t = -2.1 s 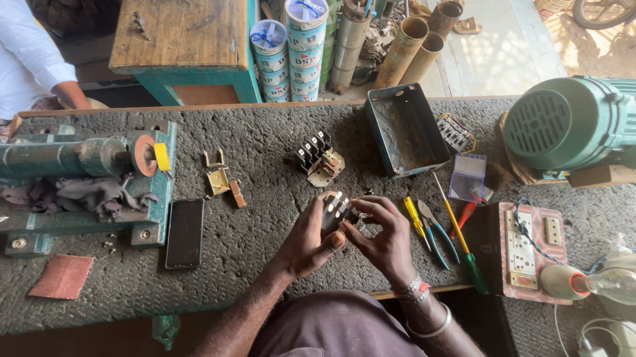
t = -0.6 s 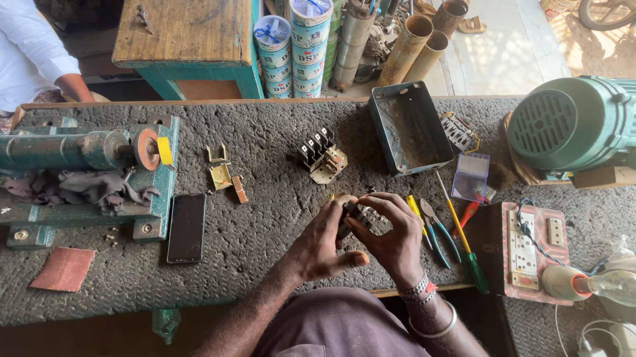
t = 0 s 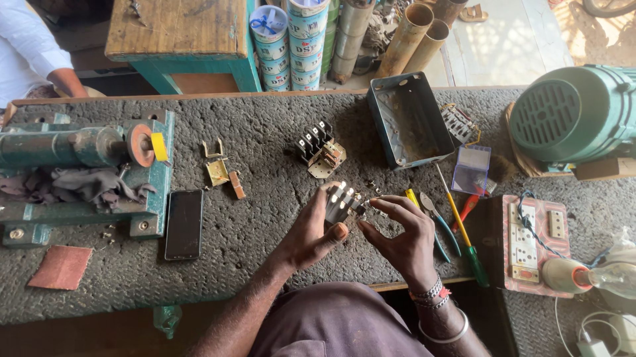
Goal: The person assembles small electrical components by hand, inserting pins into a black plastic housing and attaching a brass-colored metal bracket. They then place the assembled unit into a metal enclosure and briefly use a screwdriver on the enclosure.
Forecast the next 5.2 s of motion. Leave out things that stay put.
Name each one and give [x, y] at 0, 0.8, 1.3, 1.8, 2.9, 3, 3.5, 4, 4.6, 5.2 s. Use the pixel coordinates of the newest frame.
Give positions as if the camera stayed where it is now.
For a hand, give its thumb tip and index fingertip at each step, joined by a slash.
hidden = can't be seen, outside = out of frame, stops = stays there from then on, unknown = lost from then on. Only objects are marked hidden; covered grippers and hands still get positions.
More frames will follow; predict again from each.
black contact block with brass frame: [341, 205] [341, 206] [334, 203] [315, 215] [302, 211] [302, 211] [302, 211] [315, 209] [334, 204] [328, 200]
small brown metal block: [237, 185] [237, 185] [237, 185] [237, 185] [240, 192] [251, 204] [340, 209] [338, 222] [334, 220] [328, 218]
left hand: [338, 234]/[333, 184] [337, 236]/[331, 183] [332, 216]/[322, 180] [311, 237]/[316, 211] [242, 198]/[233, 187] [247, 211]/[250, 204] [306, 232]/[286, 193] [320, 217]/[310, 193] [332, 215]/[328, 195] [323, 200]/[328, 189]
right hand: [362, 223]/[374, 200] [355, 221]/[364, 201] [361, 231]/[383, 189] [331, 238]/[327, 208] [330, 227]/[335, 200] [332, 229]/[336, 203] [347, 221]/[345, 205] [346, 227]/[344, 219] [345, 225]/[343, 213] [342, 241]/[341, 221]

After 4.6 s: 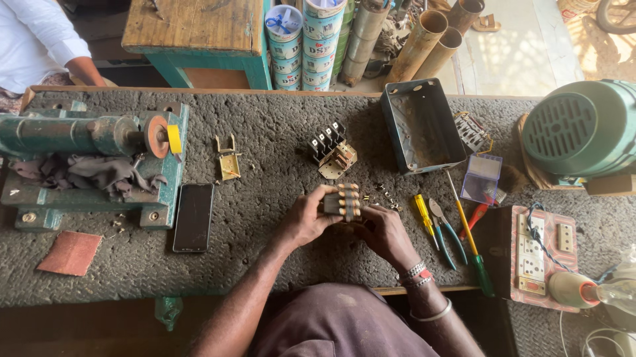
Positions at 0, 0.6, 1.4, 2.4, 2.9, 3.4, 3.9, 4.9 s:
black contact block with brass frame: [343, 203] [339, 199] [359, 198] [360, 202] [360, 203] [360, 203] [319, 188] [337, 191]
small brown metal block: [344, 220] [340, 217] [335, 228] [360, 223] [359, 223] [359, 225] [320, 203] hidden
short silver metal pin: [372, 207] [372, 207] [372, 207] [372, 207] [372, 207] [372, 207] [372, 207] [353, 226]
left hand: [341, 214]/[337, 194] [335, 199]/[339, 188] [358, 243]/[347, 216] [365, 244]/[362, 223] [360, 242]/[357, 227] [359, 245]/[359, 227] [324, 219]/[321, 209] [337, 224]/[336, 217]
right hand: [353, 225]/[351, 213] [351, 241]/[352, 221] [366, 235]/[367, 221] [371, 240]/[372, 212] [369, 242]/[367, 220] [367, 247]/[367, 222] [378, 207]/[374, 204] [357, 234]/[363, 230]

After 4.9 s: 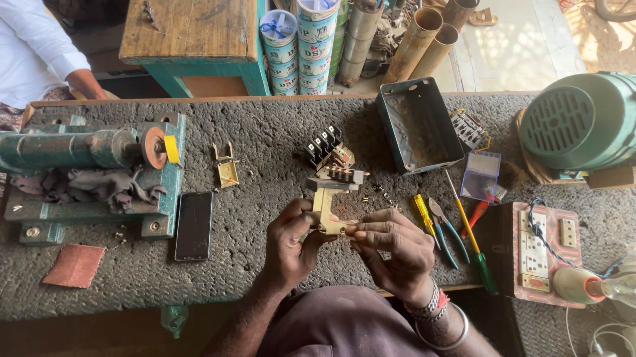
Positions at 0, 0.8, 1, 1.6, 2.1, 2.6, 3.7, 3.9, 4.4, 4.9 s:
black contact block with brass frame: [331, 196] [342, 198] [339, 194] [327, 199] [325, 202] [314, 201] [307, 205] [313, 207] [308, 195] [308, 195]
square brass plate: [228, 175] [228, 175] [228, 175] [228, 175] [228, 175] [228, 175] [222, 184] [231, 183] [305, 225] [323, 219]
left hand: [333, 229]/[332, 223] [342, 229]/[338, 226] [338, 225]/[337, 225] [335, 222]/[327, 219] [332, 218]/[325, 216] [324, 213]/[316, 210] [213, 180]/[215, 175] [213, 177]/[218, 171] [302, 244]/[297, 224] [323, 239]/[320, 213]
right hand: [352, 239]/[357, 235] [354, 232]/[360, 228] [357, 224]/[356, 215] [344, 223]/[342, 215] [341, 221]/[337, 211] [324, 239]/[332, 203] [348, 226]/[349, 206] [335, 226]/[333, 209] [315, 227]/[320, 221] [327, 229]/[335, 214]

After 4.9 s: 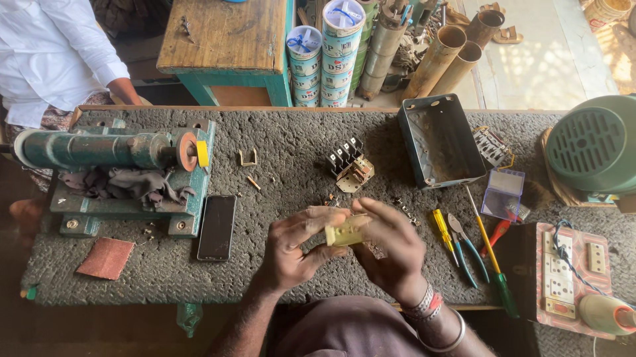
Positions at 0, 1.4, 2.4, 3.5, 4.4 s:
square brass plate: [347, 231] [343, 216] [361, 222] [358, 217] [338, 203]
left hand: [345, 250]/[343, 224] [345, 230]/[350, 186] [360, 233]/[345, 188] [335, 228]/[343, 198] [329, 218]/[336, 190]
right hand: [349, 241]/[358, 227] [368, 256]/[375, 222] [362, 243]/[370, 213] [362, 231]/[367, 212] [340, 213]/[344, 204]

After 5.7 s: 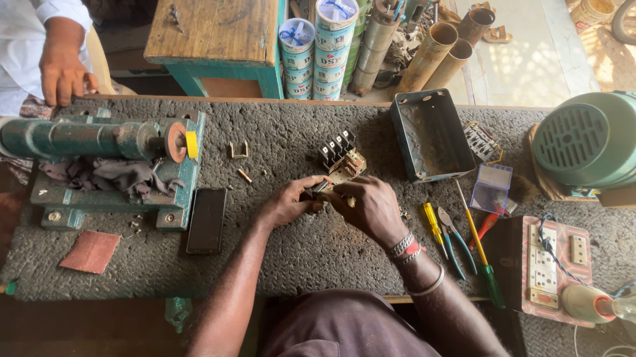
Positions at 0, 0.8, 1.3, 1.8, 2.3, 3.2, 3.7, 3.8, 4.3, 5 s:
U-shaped brass bracket: [238, 152] [238, 152] [238, 152] [238, 152] [238, 152] [329, 190] [343, 215] [345, 218] [352, 210] [365, 207]
left hand: [324, 202]/[330, 182] [322, 201]/[335, 183] [322, 202]/[335, 180] [322, 211]/[326, 187] [305, 214]/[303, 176] [330, 198]/[338, 203] [343, 214]/[339, 224] [344, 216]/[344, 226] [345, 221]/[342, 209] [329, 205]/[320, 207]
right hand: [331, 199]/[336, 194] [331, 189]/[336, 184] [331, 193]/[338, 189] [352, 200]/[343, 188] [372, 212]/[366, 200] [346, 235]/[349, 200] [364, 218]/[355, 218] [359, 230]/[358, 215] [364, 210]/[367, 207] [366, 222]/[367, 193]

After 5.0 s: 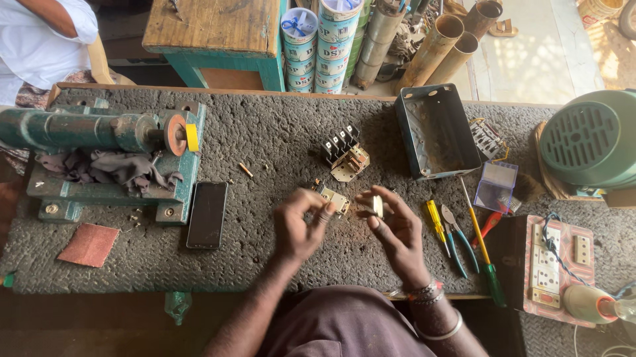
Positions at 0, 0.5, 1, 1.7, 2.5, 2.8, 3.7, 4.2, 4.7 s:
U-shaped brass bracket: [372, 206] [360, 217] [357, 215] [348, 207] stops
left hand: [334, 203]/[324, 205] [333, 212]/[336, 190] stops
right hand: [372, 222]/[373, 192] [350, 222]/[356, 197] [340, 221]/[349, 196] stops

